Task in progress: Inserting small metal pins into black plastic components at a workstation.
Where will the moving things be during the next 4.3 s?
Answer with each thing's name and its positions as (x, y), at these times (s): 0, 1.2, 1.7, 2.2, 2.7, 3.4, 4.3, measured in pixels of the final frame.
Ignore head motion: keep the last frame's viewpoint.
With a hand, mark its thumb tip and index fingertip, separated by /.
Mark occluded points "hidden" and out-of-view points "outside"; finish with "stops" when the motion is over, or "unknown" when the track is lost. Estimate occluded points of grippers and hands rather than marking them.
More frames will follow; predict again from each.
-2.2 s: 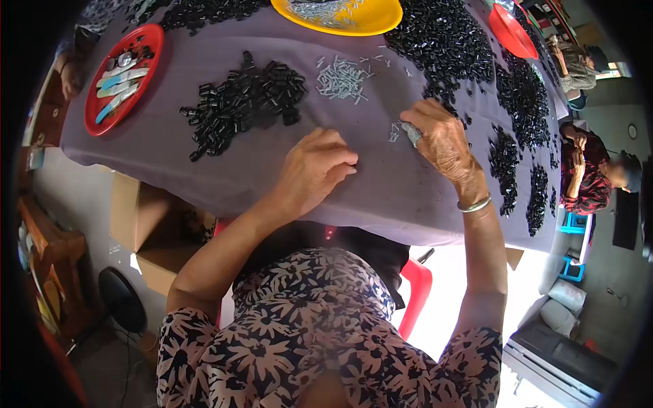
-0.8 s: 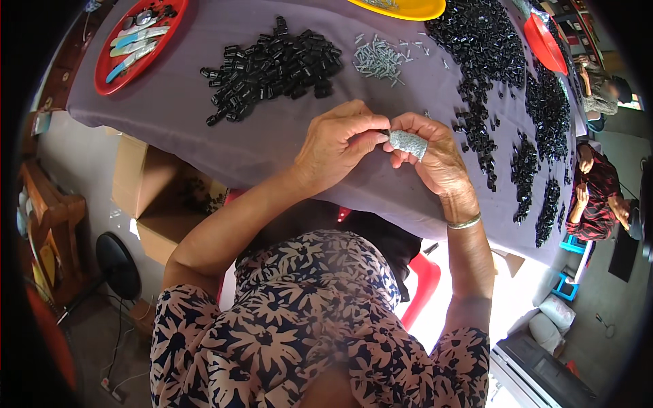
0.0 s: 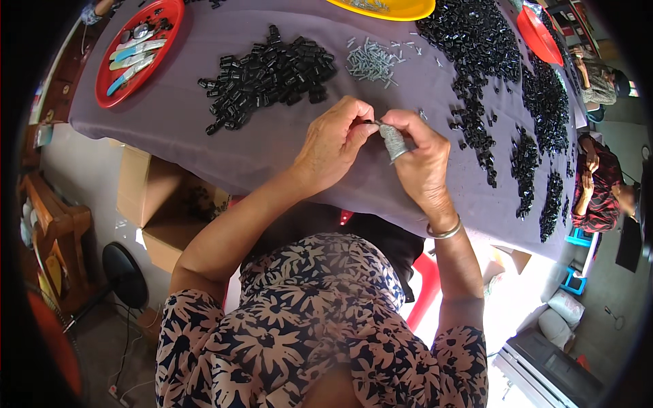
small black plastic component: (371, 122) (381, 135) (376, 140) hidden hidden (368, 146) (375, 145)
left hand: (370, 127)/(366, 120) (376, 144)/(382, 124) (370, 143)/(384, 116) (369, 147)/(384, 118) (349, 144)/(367, 110) (361, 148)/(370, 131) (369, 149)/(379, 130)
right hand: (382, 130)/(384, 119) (389, 128)/(390, 126) (381, 143)/(383, 133) (381, 145)/(383, 140) (367, 144)/(372, 139) (480, 153)/(481, 143) (418, 136)/(422, 120)

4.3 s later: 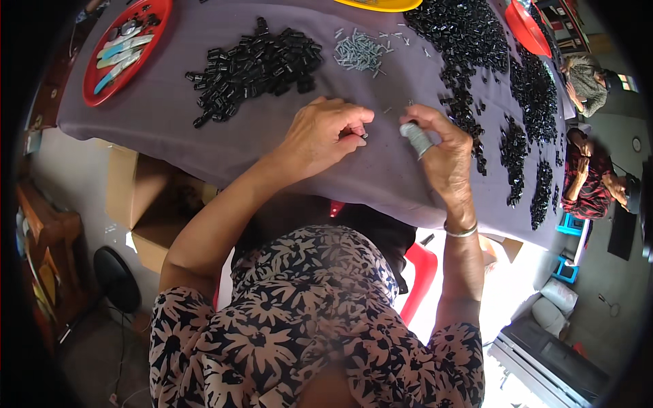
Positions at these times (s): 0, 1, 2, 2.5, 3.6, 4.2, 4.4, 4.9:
small black plastic component: (410, 121) (381, 132) hidden hidden hidden hidden hidden hidden
left hand: (358, 139)/(368, 119) (357, 138)/(369, 118) (356, 149)/(374, 116) (345, 147)/(367, 116) (323, 106)/(333, 91) (354, 140)/(360, 129) (355, 140)/(362, 129) (364, 158)/(374, 130)
right hand: (407, 125)/(411, 109) (387, 137)/(387, 125) (368, 139)/(366, 129) (367, 146)/(363, 143) (454, 140)/(456, 130) (449, 135)/(450, 127) (444, 136)/(448, 130) (376, 155)/(372, 139)

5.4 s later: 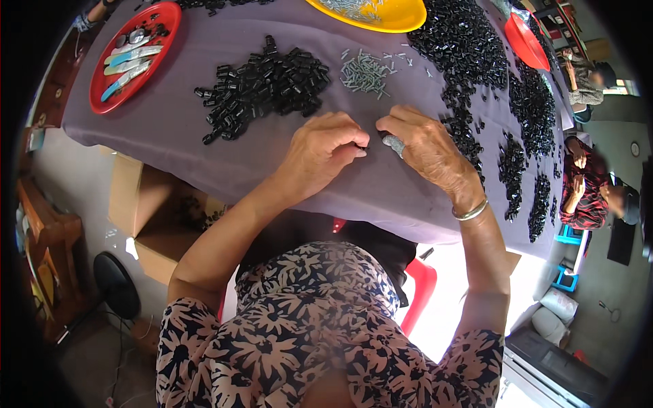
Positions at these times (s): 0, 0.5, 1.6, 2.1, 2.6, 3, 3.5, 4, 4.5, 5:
left hand: (358, 151)/(362, 140) (360, 151)/(358, 143) (357, 154)/(355, 143) (356, 154)/(355, 147) (350, 151)/(353, 145) (351, 151)/(353, 144) (346, 158)/(350, 151) (343, 162)/(346, 156) (344, 151)/(346, 142) (346, 153)/(348, 146)
right hand: (405, 136)/(389, 127) (384, 137)/(386, 129) (369, 146)/(371, 139) (369, 146)/(371, 139) (362, 146)/(364, 140) (362, 144)/(367, 138) (359, 151)/(360, 144) (362, 157)/(363, 149) (392, 156)/(397, 145) (485, 195)/(487, 187)

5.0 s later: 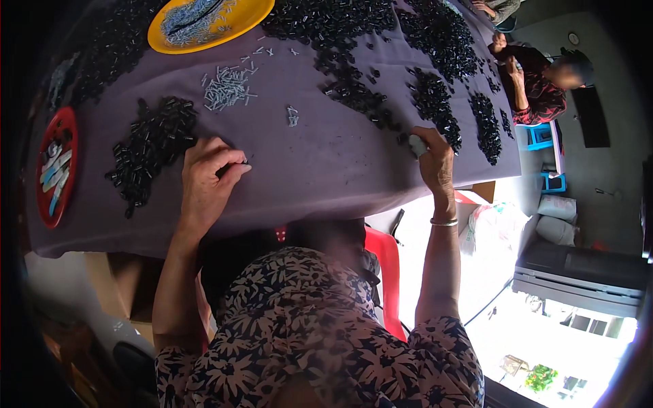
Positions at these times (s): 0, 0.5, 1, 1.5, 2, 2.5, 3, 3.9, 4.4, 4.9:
small black plastic component: (246, 162) (255, 158) (255, 156) (255, 158) (257, 159) (249, 160) (231, 156) (198, 150) hidden hidden
small black plastic component: hidden hidden (361, 135) (263, 152) (255, 158) (252, 159) (232, 156) (198, 150) hidden hidden
left hand: (244, 167)/(239, 161) (250, 164)/(247, 157) (253, 163)/(249, 155) (254, 165)/(249, 159) (256, 166)/(250, 160) (250, 167)/(246, 161) (253, 174)/(247, 167) (200, 154)/(198, 140) (239, 161)/(238, 151) (245, 165)/(244, 156)
right hand: (414, 140)/(413, 131) (424, 143)/(417, 132) (361, 144)/(363, 135) (270, 158)/(265, 148) (273, 156)/(254, 148) (263, 158)/(251, 152) (252, 168)/(258, 161) (336, 167)/(336, 156) (411, 145)/(416, 137) (375, 108)/(374, 95)

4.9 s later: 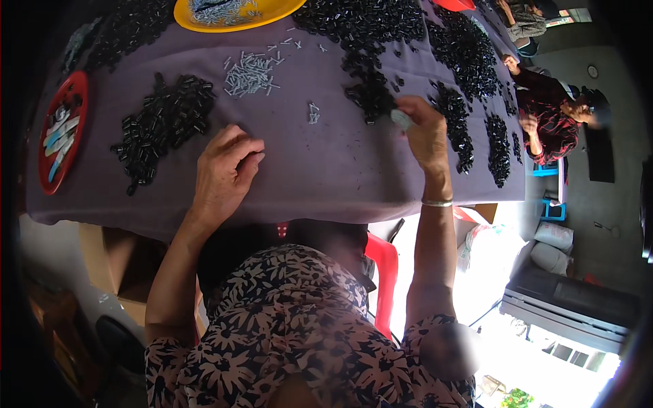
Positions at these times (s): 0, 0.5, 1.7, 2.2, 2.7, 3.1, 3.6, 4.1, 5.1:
left hand: (258, 156)/(258, 146) (257, 155)/(259, 148) (269, 164)/(270, 145) (271, 163)/(271, 151) (272, 161)/(269, 150) (273, 161)/(269, 148) (272, 155)/(268, 142) (271, 163)/(270, 151) (267, 157)/(262, 153)
right hand: (394, 116)/(394, 103) (382, 124)/(382, 113) (300, 143)/(295, 128) (330, 106)/(324, 99) (326, 95)/(329, 95) (326, 86)/(322, 82) (336, 82)/(326, 75) (295, 147)/(290, 138) (278, 147)/(266, 142)

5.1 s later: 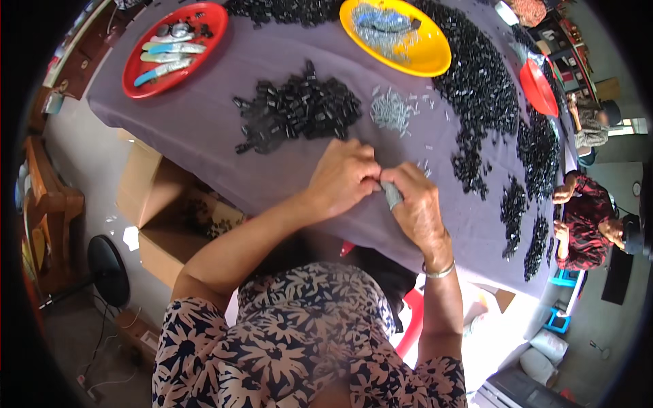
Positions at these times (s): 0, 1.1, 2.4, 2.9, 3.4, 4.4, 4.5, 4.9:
left hand: (374, 187)/(372, 183) (368, 185)/(371, 176) (373, 187)/(375, 180) (372, 185)/(373, 176) (363, 183)/(369, 175) (425, 192)/(432, 179) (423, 185)/(428, 177) (404, 171)/(416, 177)
right hand: (389, 184)/(385, 177) (438, 218)/(437, 210) (459, 188)/(464, 186) (453, 192)/(456, 186) (376, 185)/(381, 177) (437, 184)/(428, 181) (434, 187)/(427, 183) (429, 199)/(431, 185)

